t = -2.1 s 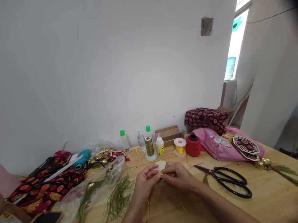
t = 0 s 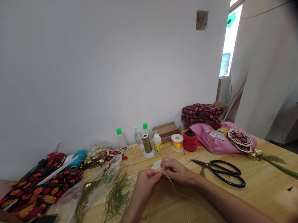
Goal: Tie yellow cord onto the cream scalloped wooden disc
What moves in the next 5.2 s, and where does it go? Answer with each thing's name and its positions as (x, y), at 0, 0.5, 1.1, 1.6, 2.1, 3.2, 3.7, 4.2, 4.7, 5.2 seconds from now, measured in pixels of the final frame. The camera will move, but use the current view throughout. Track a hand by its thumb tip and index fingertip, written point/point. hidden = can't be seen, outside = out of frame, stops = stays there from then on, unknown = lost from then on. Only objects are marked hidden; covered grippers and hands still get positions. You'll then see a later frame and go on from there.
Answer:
cream scalloped wooden disc: (159, 167) (159, 165) (162, 165) (163, 175) (168, 183) (168, 185) (168, 186) (175, 186) (161, 175) (162, 165)
yellow cord: (166, 174) (168, 172) (173, 155) (174, 153) (175, 153) (178, 155) (180, 152) (178, 164) (172, 163) (168, 172)
left hand: (163, 172)/(165, 176) (160, 169)/(160, 177) (160, 167)/(162, 164) (162, 169)/(163, 164) (165, 170)/(169, 170) (165, 170)/(168, 170) (166, 173)/(169, 169) (176, 185)/(178, 188) (158, 166)/(158, 169) (159, 168)/(159, 168)
right hand: (163, 172)/(166, 177) (163, 171)/(159, 173) (171, 155)/(166, 154) (177, 152)/(173, 151) (178, 150)/(174, 150) (181, 146)/(177, 148) (181, 148)/(178, 150) (177, 147)/(174, 148) (169, 167)/(163, 172) (166, 173)/(162, 176)

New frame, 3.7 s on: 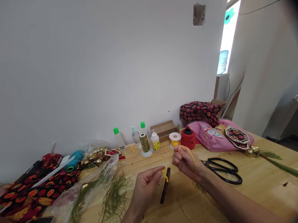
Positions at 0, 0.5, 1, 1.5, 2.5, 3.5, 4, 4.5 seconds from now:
cream scalloped wooden disc: (165, 185) (172, 185) (157, 174) (159, 164) stops
yellow cord: (177, 151) (175, 163) (169, 161) (165, 171) (163, 175) stops
left hand: (163, 172)/(166, 168) (173, 183)/(175, 187) (155, 166)/(155, 168) (156, 167)/(157, 167) (160, 174)/(162, 176) (162, 177)/(162, 180) (162, 176)/(164, 175) (160, 174)/(162, 174)
right hand: (178, 147)/(175, 149) (174, 146)/(171, 147) (165, 166)/(160, 171) (162, 172)/(159, 175) (163, 179)/(159, 178) (162, 172)/(160, 174) (162, 169)/(160, 172) (162, 168)/(160, 172)

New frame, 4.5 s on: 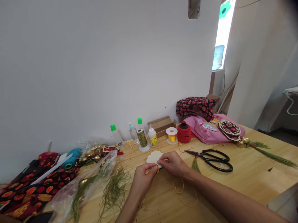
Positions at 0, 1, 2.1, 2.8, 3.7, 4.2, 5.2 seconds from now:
yellow cord: (158, 168) (155, 167) (155, 166) (154, 165) (159, 169) (163, 173) (160, 168)
left hand: (158, 167)/(159, 167) (158, 165)/(157, 172) (155, 164)/(156, 163) (154, 163)/(154, 161) (157, 165)/(155, 163) (158, 168)/(157, 165) (155, 169)/(156, 169)
right hand: (159, 161)/(157, 165) (157, 168)/(150, 167) (159, 165)/(156, 166) (158, 165)/(155, 168) (160, 165)/(161, 166) (203, 153)/(202, 166) (166, 164)/(165, 169)

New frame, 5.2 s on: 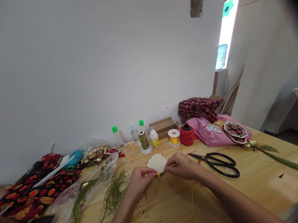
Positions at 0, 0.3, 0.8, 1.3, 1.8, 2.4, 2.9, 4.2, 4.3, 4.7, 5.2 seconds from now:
yellow cord: (162, 172) (161, 170) (161, 171) (161, 165) (162, 161) (162, 163) (163, 163) (164, 164) (164, 163) (164, 164) (158, 167)
left hand: (157, 173)/(157, 173) (158, 172)/(159, 173) (160, 171)/(163, 172) (160, 170)/(163, 167) (164, 170)/(168, 172) (163, 171)/(163, 164) (162, 170)/(164, 168) (163, 171)/(165, 168) (162, 171)/(163, 170) (159, 167)/(160, 171) (160, 169)/(163, 171)
right hand: (168, 168)/(167, 173) (166, 163)/(165, 168) (163, 168)/(162, 171) (162, 159)/(161, 162) (163, 157)/(162, 162) (162, 159)/(162, 164) (163, 157)/(163, 162) (165, 157)/(165, 161) (165, 158)/(166, 161) (166, 167)/(155, 164) (162, 172)/(159, 176)

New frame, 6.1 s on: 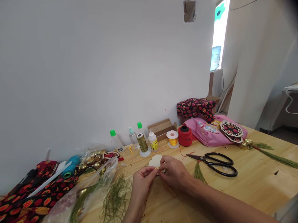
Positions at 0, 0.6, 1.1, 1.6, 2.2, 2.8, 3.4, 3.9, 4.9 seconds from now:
cream scalloped wooden disc: (157, 162) (157, 163) (158, 164) (158, 164) (158, 163) (158, 165) (158, 165) (161, 168) (161, 170)
yellow cord: (158, 172) (163, 177) (179, 178) (165, 168) (163, 162) (163, 168) (166, 164) (168, 169) (169, 174)
left hand: (159, 169)/(157, 169) (160, 172)/(159, 172) (162, 173)/(160, 173) (163, 173)/(163, 172) (161, 169)/(164, 170) (161, 169)/(164, 171) (161, 172)/(163, 168) (168, 177)/(171, 179) (166, 177)/(169, 180)
right hand: (162, 171)/(159, 173) (163, 168)/(163, 171) (177, 158)/(170, 158) (167, 165)/(169, 170) (168, 152)/(168, 157) (167, 158)/(170, 161) (170, 151)/(171, 156) (167, 151)/(167, 153) (165, 154)/(164, 158)

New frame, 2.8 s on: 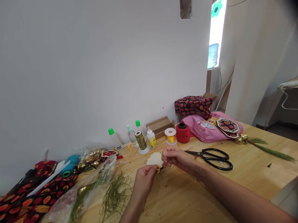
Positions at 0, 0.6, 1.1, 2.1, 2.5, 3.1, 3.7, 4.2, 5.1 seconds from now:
yellow cord: (161, 164) (163, 160) (166, 165) (166, 169) (166, 168) (166, 168) (163, 161) (163, 153) (157, 175)
left hand: (159, 165)/(162, 167) (159, 168)/(161, 164) (166, 173)/(169, 174) (164, 172)/(166, 175) (166, 174)/(169, 174) (165, 173)/(168, 177) (165, 175)/(167, 183) (155, 168)/(156, 168) (156, 167)/(159, 166)
right hand: (165, 154)/(167, 157) (167, 148)/(169, 152) (165, 147)/(164, 150) (163, 150)/(162, 154) (162, 151)/(161, 154) (163, 150)/(161, 154) (163, 149)/(161, 151) (168, 141)/(169, 135) (158, 168)/(159, 175)

